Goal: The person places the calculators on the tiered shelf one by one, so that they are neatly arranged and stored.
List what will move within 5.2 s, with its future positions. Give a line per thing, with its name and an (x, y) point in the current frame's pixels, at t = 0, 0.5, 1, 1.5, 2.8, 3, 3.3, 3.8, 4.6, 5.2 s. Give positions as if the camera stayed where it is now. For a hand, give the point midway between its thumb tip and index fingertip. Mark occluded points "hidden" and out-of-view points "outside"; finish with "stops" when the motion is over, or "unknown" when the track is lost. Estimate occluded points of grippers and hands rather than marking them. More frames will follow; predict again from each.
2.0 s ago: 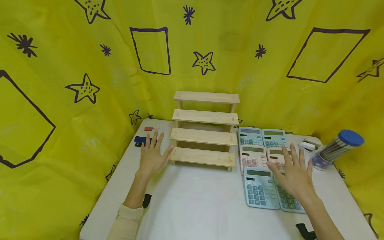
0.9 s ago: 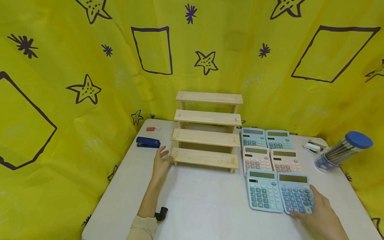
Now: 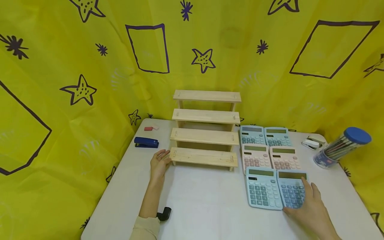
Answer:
blue calculator: (294, 190) (299, 181) (272, 146) (227, 107) (192, 91) stops
light teal calculator: (263, 188) (263, 188) (263, 188) (263, 188) (263, 188) (263, 188) (263, 188) (263, 188) (263, 186) (242, 122)
right hand: (297, 195) (305, 183) (275, 149) (231, 110) (200, 101) (213, 114) (239, 140) (262, 183) (263, 188) (242, 124)

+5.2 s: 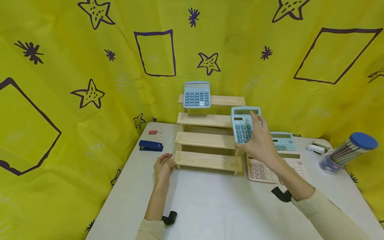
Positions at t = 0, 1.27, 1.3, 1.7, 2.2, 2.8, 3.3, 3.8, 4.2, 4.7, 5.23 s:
light teal calculator: (247, 125) (226, 96) stops
pink calculator: (294, 165) (294, 165) (294, 165) (294, 165) (294, 165) (292, 167) (291, 166) (288, 163) (271, 145) (223, 129) (201, 120)
right hand: (247, 128) (228, 97) (229, 98) (253, 123) (283, 163) (292, 172) (293, 172) (293, 167) (275, 150) (228, 135) (201, 124)

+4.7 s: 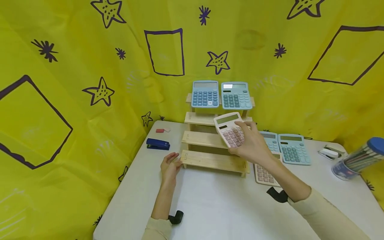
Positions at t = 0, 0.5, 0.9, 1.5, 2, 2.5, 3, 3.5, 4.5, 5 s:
pink calculator: (232, 130) (209, 120) (204, 117) stops
pink calculator: (266, 172) (266, 172) (266, 172) (266, 172) (266, 172) (270, 166) (269, 166) (268, 154) (234, 127) (232, 120)
right hand: (236, 136) (209, 124) (199, 120) (236, 142) (264, 166) (266, 171) (267, 170) (267, 160) (232, 130) (230, 121)

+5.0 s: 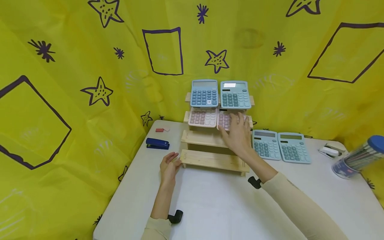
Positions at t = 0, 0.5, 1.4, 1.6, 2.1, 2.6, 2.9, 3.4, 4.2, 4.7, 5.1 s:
light teal calculator: (294, 148) (294, 148) (293, 147) (293, 147) (292, 146) (289, 146) (278, 148) (251, 153) (218, 146) (206, 139) (203, 139)
right hand: (229, 120) (256, 135) (292, 155) (292, 155) (294, 152) (293, 151) (283, 153) (258, 161) (222, 152) (208, 144) (201, 144)

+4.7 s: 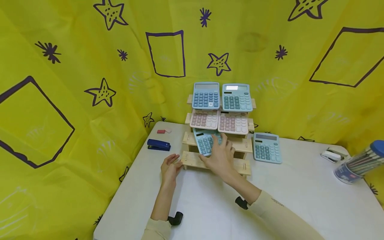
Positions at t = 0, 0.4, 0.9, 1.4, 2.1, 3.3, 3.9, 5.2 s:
light teal calculator: (267, 148) (267, 148) (267, 148) (267, 148) (267, 146) (266, 148) (268, 152) (232, 143)
right hand: (209, 146) (203, 146) (203, 149) (226, 152) (268, 151) (268, 152) (272, 158) (228, 146)

